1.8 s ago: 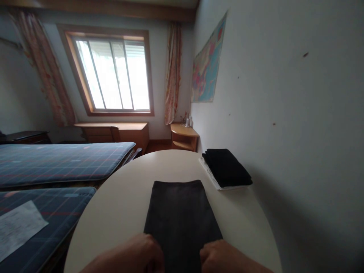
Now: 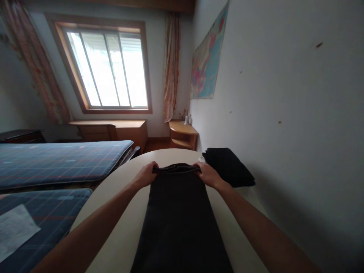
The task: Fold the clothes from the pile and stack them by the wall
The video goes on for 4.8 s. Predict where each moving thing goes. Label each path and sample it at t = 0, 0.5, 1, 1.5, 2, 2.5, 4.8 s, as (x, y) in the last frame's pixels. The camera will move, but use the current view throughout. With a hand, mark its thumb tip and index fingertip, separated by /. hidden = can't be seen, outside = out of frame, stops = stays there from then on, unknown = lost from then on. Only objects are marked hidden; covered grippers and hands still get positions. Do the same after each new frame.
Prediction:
dark grey garment: (180, 220) (180, 231) (182, 241) (185, 255) (179, 247) (177, 246) (228, 162)
left hand: (157, 173)/(158, 170) (149, 203)/(151, 197) outside/(142, 269) (173, 225)/(177, 210) (173, 220)/(171, 201) (171, 218)/(166, 200) (157, 211)/(160, 200)
right hand: (196, 171)/(193, 167) (210, 198)/(201, 190) (230, 264)/(204, 247) (185, 226)/(185, 220) (180, 231)/(186, 204) (179, 230)/(188, 203) (229, 150)/(237, 153)

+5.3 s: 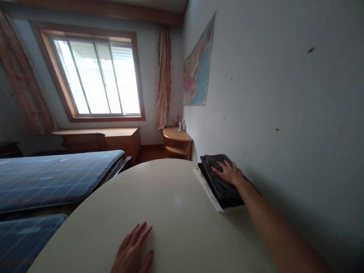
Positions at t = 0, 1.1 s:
left hand: (145, 248)/(151, 228) (168, 234)/(167, 212)
right hand: (211, 168)/(218, 162) (178, 237)/(182, 211)

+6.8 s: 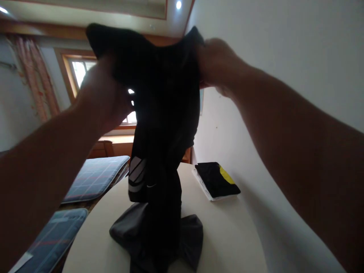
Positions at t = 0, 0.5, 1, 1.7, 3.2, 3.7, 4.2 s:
black Nike shirt: (159, 129) (151, 148) (152, 206) (152, 225) stops
black shirt with yellow print: (218, 178) (218, 178) (218, 178) (216, 170) (230, 146) (178, 193) (152, 218)
right hand: (186, 50)/(185, 69) (183, 81)/(186, 84) (188, 146)/(186, 144) (225, 146)/(224, 146) (221, 72)/(217, 71) (200, 112)/(195, 118) (210, 181)/(213, 178)

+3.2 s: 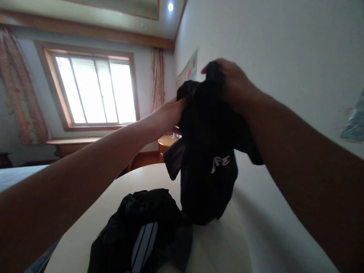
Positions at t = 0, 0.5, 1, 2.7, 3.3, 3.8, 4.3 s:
black shirt with yellow print: (208, 148) (163, 196) (139, 221) (137, 230) (137, 230) hidden hidden
plain black garment: hidden (208, 179) (207, 177) (191, 151) (144, 134) (146, 220) (153, 218)
right hand: (206, 76)/(202, 75) (188, 114)/(184, 119) (200, 181)/(204, 177) (196, 50)/(190, 49) (155, 148)/(156, 142) (176, 203)/(172, 203) (200, 186)/(200, 186)

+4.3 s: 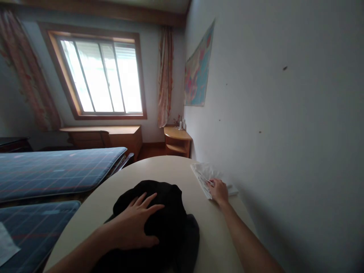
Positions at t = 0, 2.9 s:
white shirt: (209, 177) (143, 222)
left hand: (153, 240)/(164, 205) (142, 164)/(156, 160)

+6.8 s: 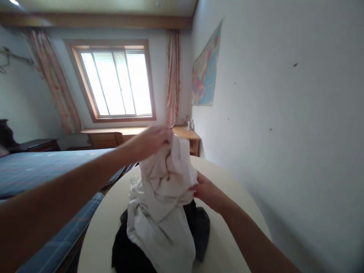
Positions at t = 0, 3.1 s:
white shirt: (162, 239) (137, 176)
white shirt: (169, 173) (142, 165)
right hand: (184, 187)/(180, 165) (153, 201)/(159, 183)

